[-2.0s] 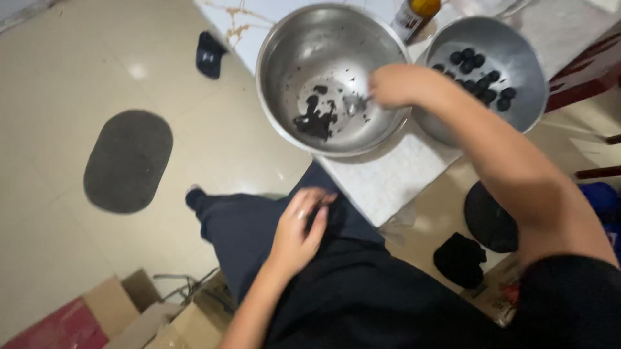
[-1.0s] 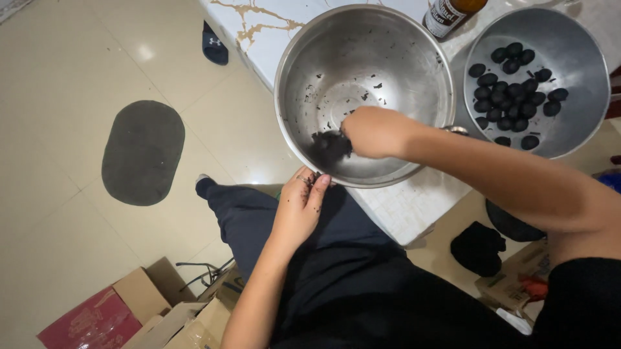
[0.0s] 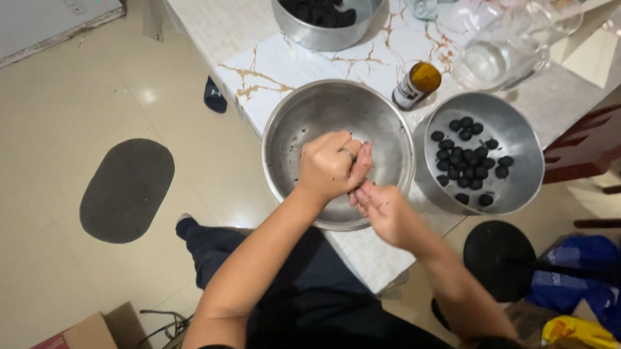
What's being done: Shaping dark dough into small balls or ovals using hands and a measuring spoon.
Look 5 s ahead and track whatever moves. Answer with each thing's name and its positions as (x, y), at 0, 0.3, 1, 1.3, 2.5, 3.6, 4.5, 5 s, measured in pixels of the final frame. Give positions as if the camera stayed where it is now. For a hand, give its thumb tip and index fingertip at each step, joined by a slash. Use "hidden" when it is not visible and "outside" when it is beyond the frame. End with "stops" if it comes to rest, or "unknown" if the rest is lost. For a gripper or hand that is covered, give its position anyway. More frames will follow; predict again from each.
metal measuring spoon set: (363, 190) (359, 186) (392, 172) (378, 171) (377, 173) (374, 181) (377, 186) (380, 181)
dark dough portion: (344, 154) (357, 148) (390, 133) (374, 133) (371, 138) (371, 143) (369, 135) (379, 144)
left hand: (367, 142)/(356, 156) (369, 119)/(362, 140) (331, 157)/(338, 123) (334, 120)/(375, 123) (318, 139)/(353, 138) (383, 195)/(368, 132) (366, 177)/(400, 164) (357, 160)/(371, 145)
right hand: (356, 195)/(352, 204) (359, 193)/(358, 207) (396, 176)/(390, 188) (381, 175)/(375, 188) (381, 174)/(375, 188) (377, 178)/(372, 190) (379, 182)/(380, 191) (380, 183)/(378, 196)

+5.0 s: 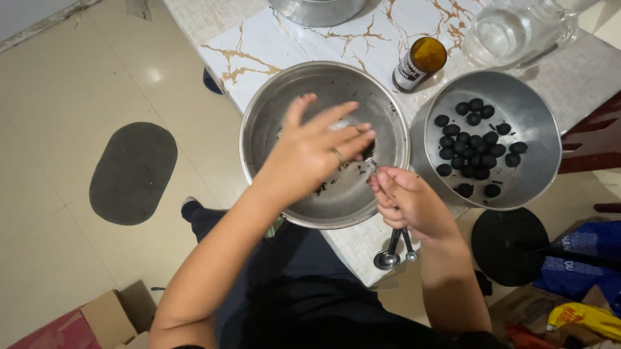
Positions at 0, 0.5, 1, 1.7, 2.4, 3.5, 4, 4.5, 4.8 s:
metal measuring spoon set: (380, 176) (379, 176) (367, 191) (360, 173) (352, 181) (352, 180) (359, 186) (355, 174) (377, 178)
dark dough portion: (366, 147) (357, 138) (355, 139) (352, 140) hidden hidden hidden (344, 150) (365, 147)
left hand: (352, 157)/(367, 141) (327, 105)/(348, 81) (388, 158)/(380, 130) (320, 84)/(375, 101) (379, 119)/(365, 96) (375, 111)/(370, 79) (387, 127)/(367, 64) (370, 85)/(348, 36) (312, 57)/(304, 35)
right hand: (380, 179)/(378, 193) (386, 173)/(386, 189) (356, 187)/(353, 199) (362, 175)/(359, 189) (348, 189)/(350, 200) (347, 189)/(349, 197) (356, 186)/(355, 192) (353, 189)/(355, 192) (379, 186)/(378, 203)

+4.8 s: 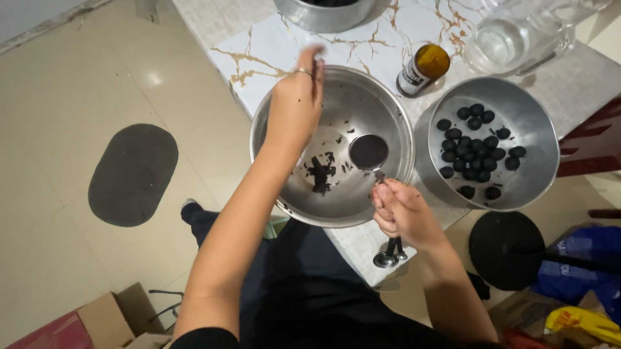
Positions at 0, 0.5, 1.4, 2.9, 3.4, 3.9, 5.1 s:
metal measuring spoon set: (380, 182) (393, 176) (362, 187) (399, 170) (398, 169) (356, 187) (372, 177)
dark dough portion: (369, 151) (384, 141) hidden (396, 133) (394, 132) hidden (364, 140)
left hand: (321, 63)/(314, 41) (314, 166)/(344, 137) (393, 136)/(395, 83) (320, 175)/(331, 148) (312, 180)/(337, 156) (371, 122)/(380, 93) (373, 156)/(383, 175)
right hand: (382, 190)/(380, 207) (397, 180)/(394, 195) (355, 189)/(355, 200) (401, 174)/(397, 188) (402, 172)/(398, 188) (352, 191)/(351, 198) (374, 183)/(373, 199)

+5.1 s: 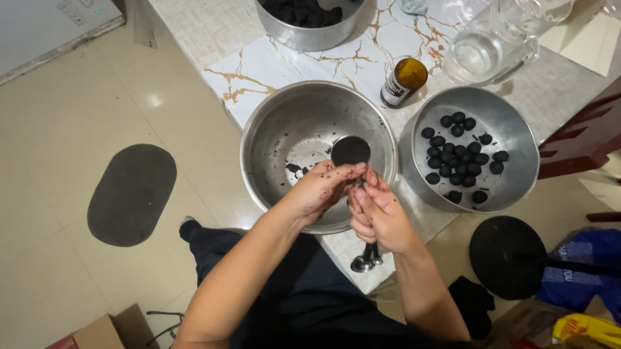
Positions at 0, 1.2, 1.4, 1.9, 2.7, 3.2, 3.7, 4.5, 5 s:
metal measuring spoon set: (360, 186) (349, 190) (352, 187) (397, 189) (410, 180) (381, 153) (358, 172) (355, 191) (357, 166)
dark dough portion: (350, 151) (337, 149) (340, 145) (306, 111) outside hidden hidden hidden hidden
dark dough scraps: (315, 189) (315, 189) (315, 189) (315, 189) (315, 189) (315, 189) (319, 182) (328, 203) (333, 168)
left hand: (359, 166)/(370, 183) (343, 160)/(345, 168) (335, 155)/(329, 155) (299, 127)/(314, 113) outside (253, 138)/(270, 142) (233, 140)/(262, 137) (222, 141)/(249, 140) (228, 143)/(260, 143)
right hand: (363, 192)/(362, 207) (349, 198)/(351, 213) (350, 194)/(354, 210) (399, 196)/(394, 210) (411, 193)/(406, 203) (390, 166)/(396, 165) (339, 178)/(341, 177) (358, 201)/(360, 200) (349, 174)/(361, 184)

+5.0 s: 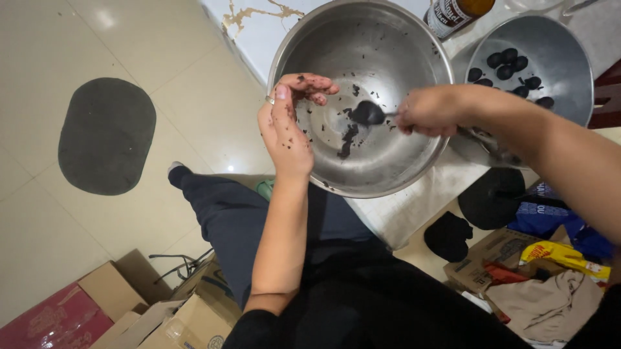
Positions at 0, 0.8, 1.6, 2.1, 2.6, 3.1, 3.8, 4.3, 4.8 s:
metal measuring spoon set: (406, 116) (401, 137) (385, 161) (389, 159) (412, 149) (387, 162) (405, 160) (425, 145) (423, 140)
dark dough scraps: (365, 114) (356, 128) (361, 121) (364, 117) (388, 105) (384, 109) (379, 115) (403, 98) (402, 92)
left hand: (277, 85)/(315, 86) (315, 106)/(333, 94) (408, 103)/(395, 101) (367, 38)/(361, 42) (362, 98)/(358, 96) (443, 109)/(420, 103) outside (320, 109)/(342, 87) (377, 111)/(375, 66)
right hand: (394, 125)/(408, 137) (402, 146)/(424, 156) (378, 172)/(383, 191) (383, 173)/(382, 187) (419, 157)/(414, 173) (381, 166)/(384, 185) (408, 170)/(403, 185) (424, 148)/(420, 168) (421, 142)/(417, 162)

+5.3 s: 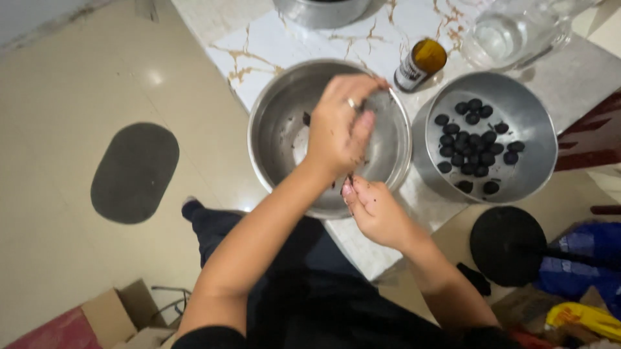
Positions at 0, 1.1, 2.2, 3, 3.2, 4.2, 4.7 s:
metal measuring spoon set: (350, 182) (346, 188) (368, 182) (368, 172) (370, 168) (392, 160) (386, 162)
dark dough scraps: hidden (341, 166) hidden (356, 140) (360, 136) (384, 127) (379, 127)
left hand: (374, 117)/(383, 90) (332, 94)/(338, 75) (369, 189)/(359, 165) (320, 130)/(359, 165) (329, 136)/(355, 153) (313, 170)/(340, 129) (362, 145)/(363, 123)
right hand: (345, 191)/(351, 203) (339, 204)/(345, 208) (360, 190)/(353, 199) (364, 177)/(362, 194) (366, 174)/(364, 189) (392, 165)/(390, 179) (387, 167)/(384, 182)

